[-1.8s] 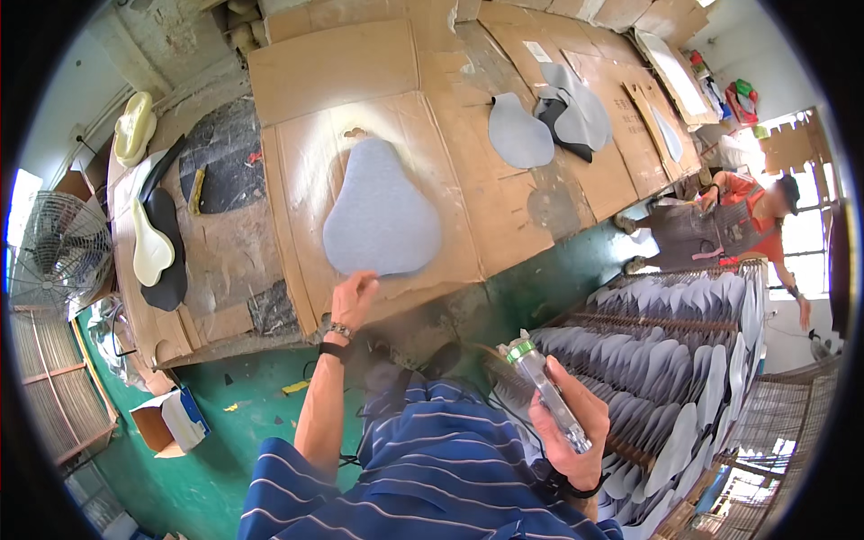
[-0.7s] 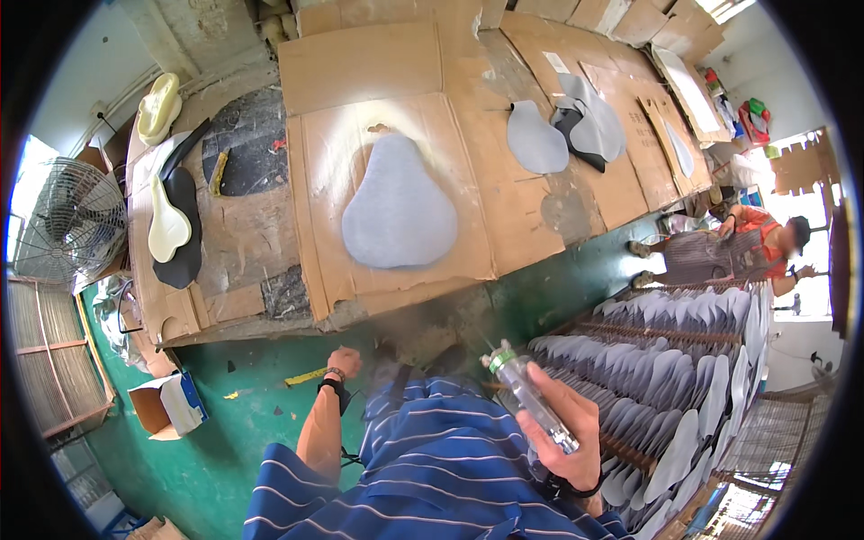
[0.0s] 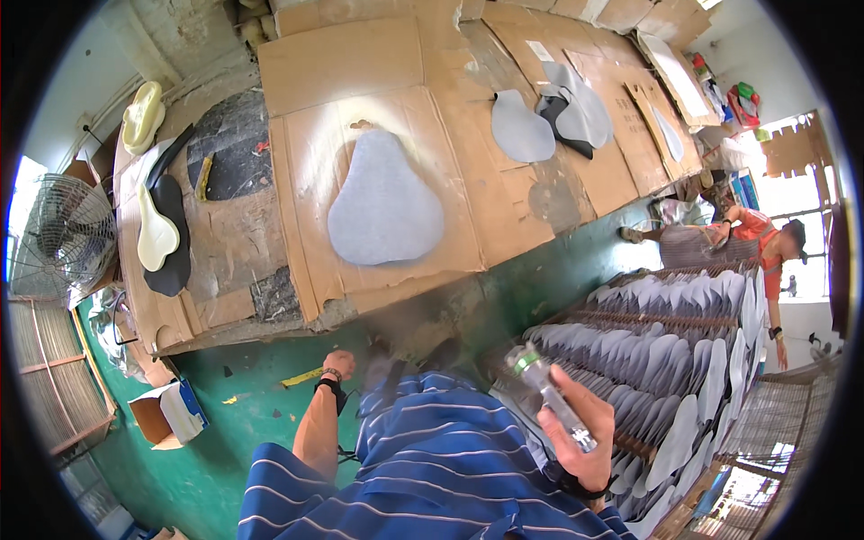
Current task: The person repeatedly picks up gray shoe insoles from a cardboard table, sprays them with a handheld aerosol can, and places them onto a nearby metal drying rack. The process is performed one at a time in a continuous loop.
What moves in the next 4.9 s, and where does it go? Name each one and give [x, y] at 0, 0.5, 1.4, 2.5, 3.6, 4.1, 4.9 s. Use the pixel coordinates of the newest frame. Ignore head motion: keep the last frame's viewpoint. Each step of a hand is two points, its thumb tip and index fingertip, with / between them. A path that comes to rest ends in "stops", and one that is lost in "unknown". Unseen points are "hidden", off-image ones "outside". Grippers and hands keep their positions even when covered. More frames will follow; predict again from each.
metal spray gun with green collar: [548, 396] [541, 418] [562, 412] [554, 410] [567, 465] [576, 484] [606, 483]
gray saddle-shaped fabric piece: [385, 205] [385, 205] [386, 204] [496, 156] [743, 484] [681, 475] [681, 475]
left hand: [351, 355]/[352, 356] [351, 357]/[354, 358] [348, 253]/[338, 240] [424, 97]/[408, 68] [776, 469]/[778, 473] [705, 464]/[705, 449] [562, 468]/[558, 458]
right hand: [541, 415]/[557, 368] [544, 436]/[543, 392] [548, 431]/[571, 384] [542, 428]/[572, 388] [550, 470]/[587, 456] [568, 490]/[589, 474] [589, 494]/[626, 467]

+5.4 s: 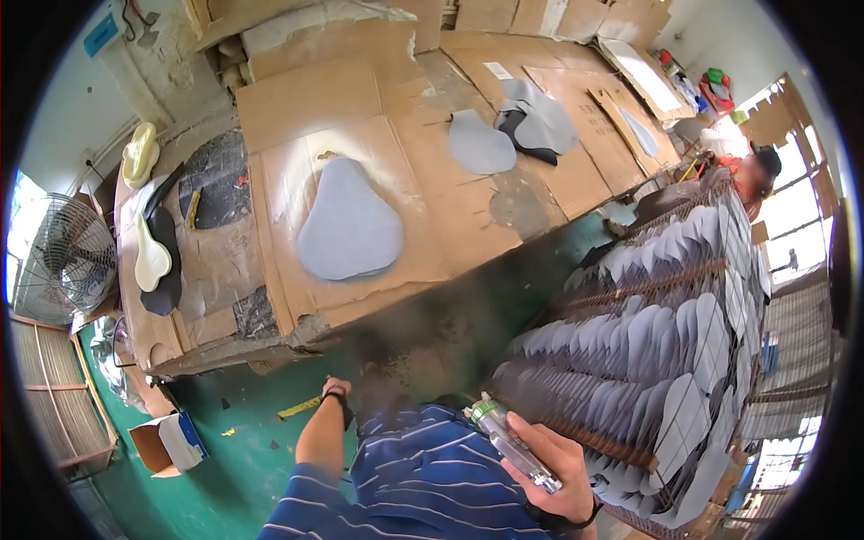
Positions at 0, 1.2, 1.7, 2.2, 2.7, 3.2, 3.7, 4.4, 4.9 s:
metal spray gun with green collar: [512, 443] [468, 371] [498, 359] [495, 382] [480, 389] [495, 379] [491, 418] [523, 451] [543, 463]
gray saddle-shaped fabric piece: [348, 227] [348, 227] [348, 227] [348, 227] [348, 227] [348, 227] [360, 228] [522, 181] [788, 351]
left hand: [352, 388]/[346, 386] [336, 383]/[342, 380] [338, 379]/[342, 376] [341, 374]/[346, 373] [341, 371]/[343, 372] [330, 267]/[324, 261] [327, 258]/[304, 240] [491, 138]/[497, 113] [817, 316]/[816, 318]
right hand: [504, 462]/[512, 417] [465, 392]/[464, 338] [494, 381]/[497, 327] [496, 405]/[492, 349] [482, 408]/[481, 354] [490, 404]/[498, 353] [480, 437]/[497, 394] [515, 470]/[538, 432] [521, 485]/[556, 455]

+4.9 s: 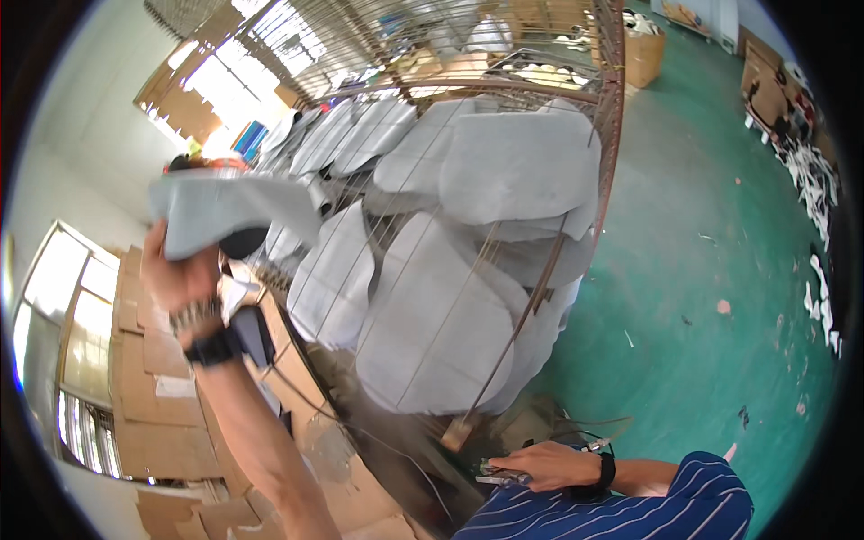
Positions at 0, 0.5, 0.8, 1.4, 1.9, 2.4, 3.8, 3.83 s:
metal spray gun with green collar: [502, 474] [519, 461] [482, 496] outside outside outside outside outside
gray saddle-shaped fabric piece: [232, 211] [413, 142] stops
left hand: [160, 226]/[173, 198] [312, 205]/[324, 205] [315, 457]/[318, 440] [564, 537]/[566, 533] outside [542, 531]/[542, 527] outside/[528, 536] [530, 539]/[529, 536]
right hand: [533, 484]/[492, 463] [543, 467]/[504, 446] [507, 498]/[458, 487] outside outside outside outside outside

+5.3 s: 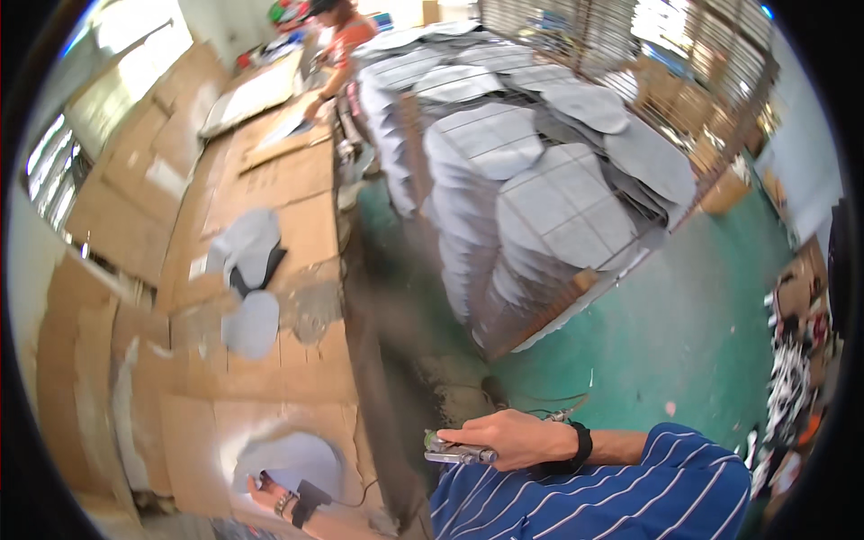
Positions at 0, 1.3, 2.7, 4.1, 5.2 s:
metal spray gun with green collar: [459, 450] [498, 414] [384, 498] [377, 476] [448, 428]
gray saddle-shaped fabric piece: [277, 462] [583, 205] stops
left hand: [245, 476]/[247, 470] [395, 392]/[389, 391] [437, 496]/[438, 493] [440, 495]/[439, 492] [316, 502]/[302, 504]
right hand: [490, 454]/[443, 436] [517, 423]/[477, 397] [405, 501]/[358, 493] [399, 483]/[351, 473] [464, 440]/[423, 417]

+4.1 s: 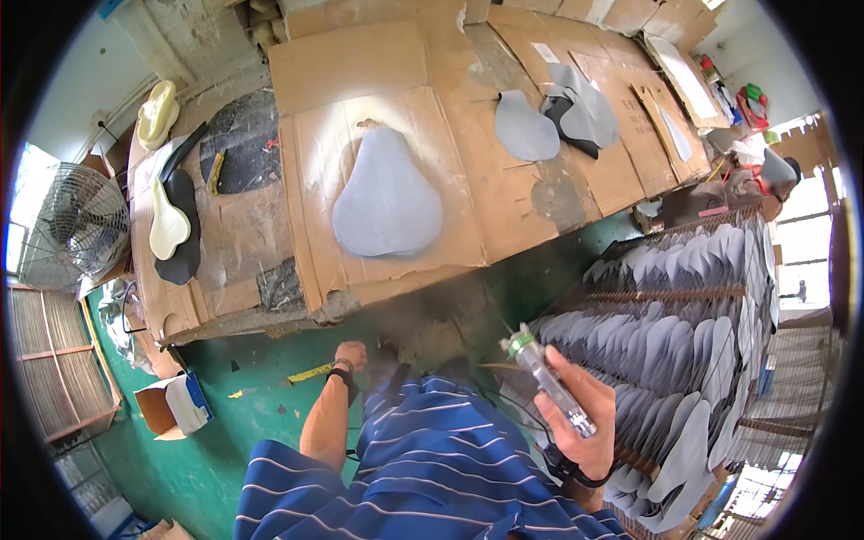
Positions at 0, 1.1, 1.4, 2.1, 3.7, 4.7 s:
metal spray gun with green collar: [549, 382] [575, 418] [561, 434] [563, 450] [535, 402] [556, 388]
gray saddle-shaped fabric piece: [386, 200] [392, 196] [478, 147] [764, 365] [721, 370] [721, 370]
left hand: [362, 348]/[364, 346] [342, 224]/[333, 207] [434, 134]/[436, 109] [788, 302]/[791, 304] [352, 337]/[353, 335] [351, 340]/[356, 343]
right hand: [537, 402]/[549, 352] [560, 432]/[585, 394] [544, 450]/[575, 415] [545, 469]/[579, 440] [530, 420]/[544, 371] [544, 403]/[562, 357]

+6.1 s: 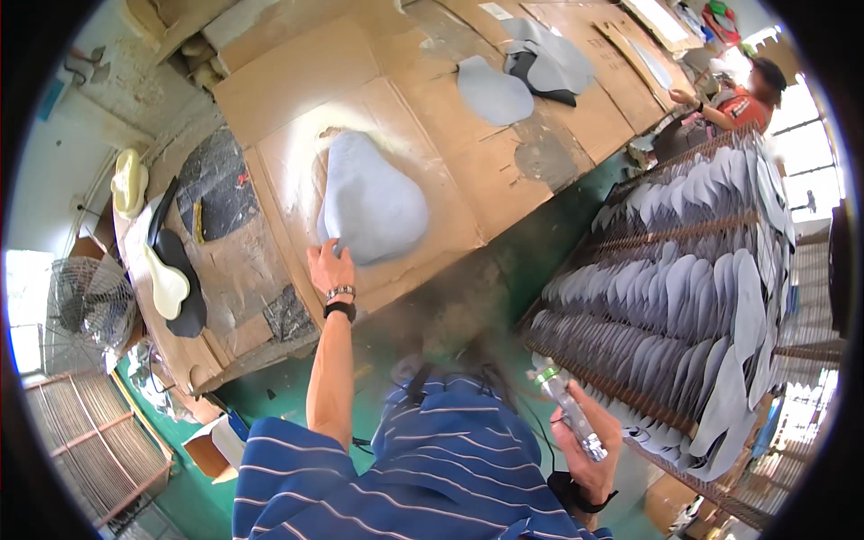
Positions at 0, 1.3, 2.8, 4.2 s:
metal spray gun with green collar: [568, 408] [612, 416] [612, 396] [562, 381]
gray saddle-shaped fabric piece: [370, 202] [799, 233] [795, 329] hidden
left hand: [343, 252]/[331, 240] [802, 143]/[796, 128] [668, 224]/[660, 215] [372, 341]/[373, 340]
right hand: [555, 429]/[571, 387] [597, 432]/[628, 397] [603, 408]/[623, 377] [552, 398]/[565, 349]

